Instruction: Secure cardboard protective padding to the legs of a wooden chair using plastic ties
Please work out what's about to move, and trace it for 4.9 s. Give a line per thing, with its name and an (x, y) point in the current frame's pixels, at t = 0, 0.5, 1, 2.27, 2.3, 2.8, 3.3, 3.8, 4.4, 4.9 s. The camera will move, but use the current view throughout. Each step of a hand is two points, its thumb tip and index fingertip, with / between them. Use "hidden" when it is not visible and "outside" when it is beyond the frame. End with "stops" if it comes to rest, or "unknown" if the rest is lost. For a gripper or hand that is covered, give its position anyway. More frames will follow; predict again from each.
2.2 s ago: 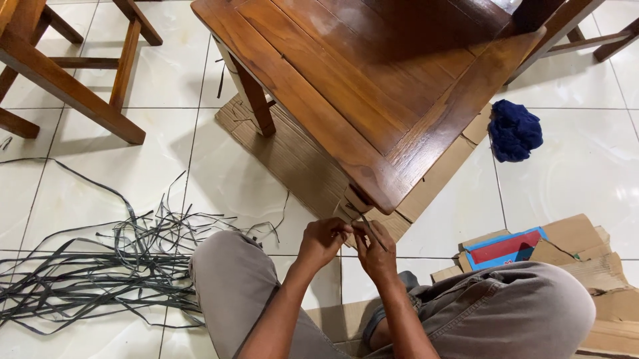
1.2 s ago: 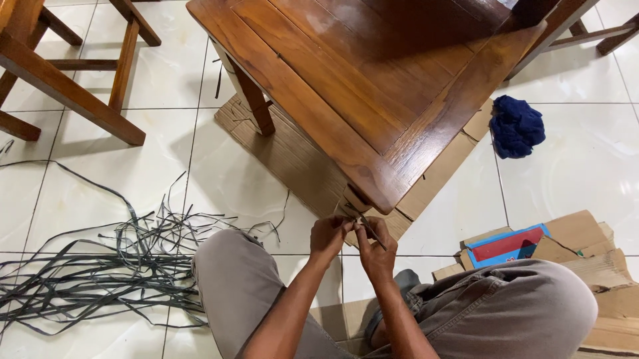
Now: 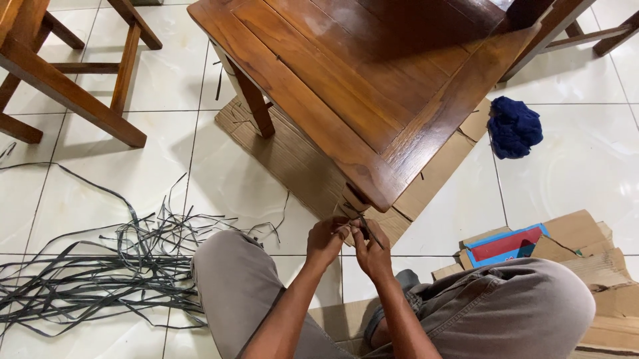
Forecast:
thin black plastic tie: (349, 224) (350, 225) (353, 224) (340, 246) (339, 249) hidden hidden hidden hidden hidden
left hand: (347, 230)/(347, 224) (347, 227)/(348, 225) (345, 221)/(346, 219) (340, 224)/(341, 221) (338, 224)/(341, 221) (311, 246)/(302, 236) (287, 251)/(275, 245) (259, 234)/(248, 222) (246, 225)/(247, 221) (281, 227)/(277, 219)
right hand: (355, 228)/(352, 224) (354, 228)/(351, 226) (360, 227)/(365, 224) (338, 262)/(336, 266) (336, 263)/(335, 268) (312, 274)/(315, 282) (300, 282)/(304, 285) (304, 290)/(304, 270) (300, 283)/(305, 269) (310, 258)/(308, 255)

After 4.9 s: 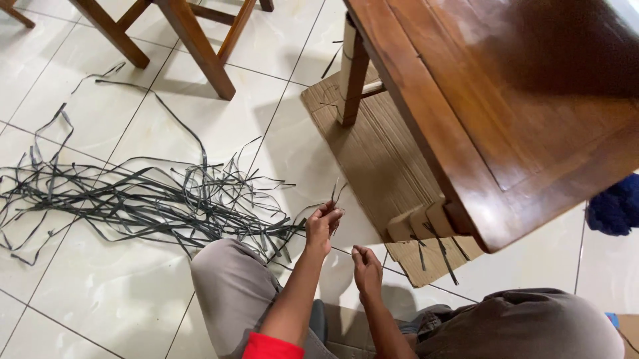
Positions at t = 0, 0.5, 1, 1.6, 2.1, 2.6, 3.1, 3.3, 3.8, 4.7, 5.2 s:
thin black plastic tie: (334, 199) (366, 233) (375, 244) (396, 264) (405, 240) (404, 236) (397, 238) (400, 239) (396, 247) stops
left hand: (338, 213)/(335, 204) (371, 239)/(366, 231) (376, 233)/(374, 233) (398, 266)/(392, 267) (394, 205)/(393, 203) (404, 203)/(406, 207) (386, 224)/(384, 222) (385, 227)/(384, 227) (396, 242)/(394, 248) (384, 235)/(386, 239) (385, 242)/(390, 241)
right hand: (356, 252)/(353, 249) (381, 235)/(376, 226) (385, 255)/(384, 263) (405, 259)/(407, 258) (450, 263)/(447, 264) (420, 238)/(423, 241) (424, 241)/(420, 244) (418, 249)/(414, 252) (400, 257)/(398, 259) (404, 251)/(407, 254) (402, 239)/(401, 241)

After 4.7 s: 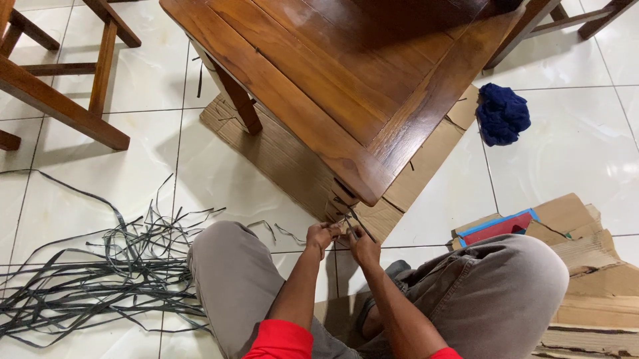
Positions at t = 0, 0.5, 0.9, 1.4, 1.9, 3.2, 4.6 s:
left hand: (330, 223)/(333, 226) (333, 229)/(338, 225) (334, 230)/(336, 225) (333, 227)/(332, 229) (332, 226)/(332, 226) (332, 224)/(333, 221) (323, 214)/(320, 218)
right hand: (347, 231)/(351, 233) (336, 222)/(339, 223) (340, 224)/(345, 224) (341, 232)/(339, 224) (341, 233)/(340, 225) (341, 229)/(342, 223) (346, 224)/(349, 222)

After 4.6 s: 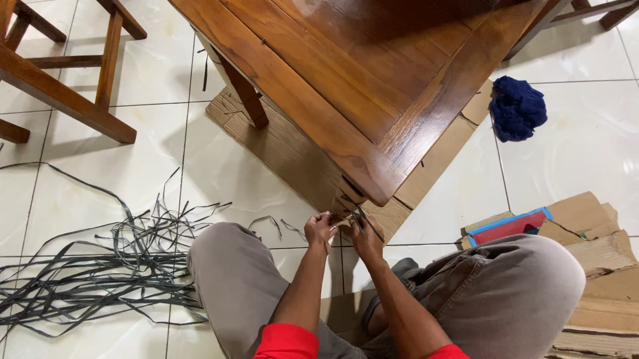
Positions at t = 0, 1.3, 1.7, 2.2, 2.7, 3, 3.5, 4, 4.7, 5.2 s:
left hand: (328, 210)/(325, 214) (333, 218)/(333, 219) (331, 212)/(328, 213) (336, 217)/(335, 217) (337, 219)/(337, 220) (339, 216)/(341, 218) (344, 222)/(341, 220) (345, 220)/(342, 219) (344, 219)/(344, 220) (337, 218)/(343, 219)

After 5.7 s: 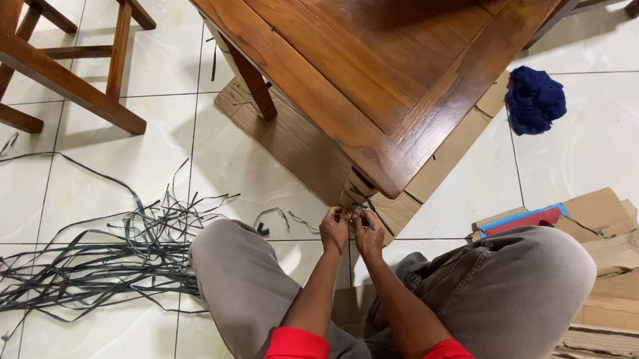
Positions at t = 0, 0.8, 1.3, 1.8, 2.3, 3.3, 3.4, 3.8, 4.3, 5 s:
thin black plastic tie: (350, 212) (350, 213) (351, 212) (352, 212) (352, 213) (352, 217) (352, 218) (352, 226) stops
right hand: (355, 215)/(355, 213) (354, 215)/(352, 211) (353, 214)/(353, 212) (358, 218)/(354, 215) (357, 217)/(357, 215) (359, 225)/(358, 226) (359, 226)/(359, 226) (359, 227)/(361, 228) (356, 227)/(358, 228) (355, 231)/(356, 237)

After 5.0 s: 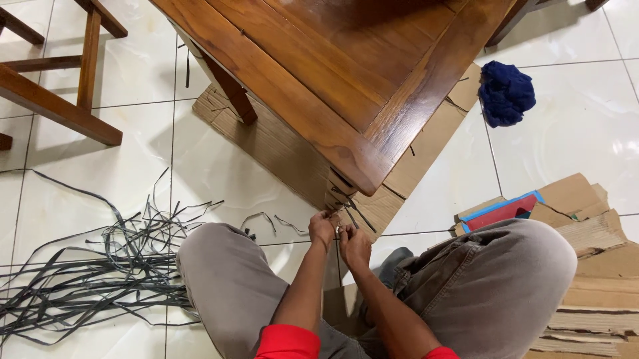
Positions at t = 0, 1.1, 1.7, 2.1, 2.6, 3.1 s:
polished wooden chair: (345, 56) (345, 56) (345, 56) (345, 56) (345, 56) (331, 25)
left hand: (337, 216)/(333, 214) (335, 240)/(336, 235) (314, 193)/(315, 193) (254, 121)/(251, 110) (273, 47)/(271, 44) outside
right hand: (340, 230)/(342, 236) (344, 239)/(348, 229) (383, 184)/(384, 179) (411, 140)/(433, 122) (382, 135)/(431, 111) (359, 163)/(412, 133)

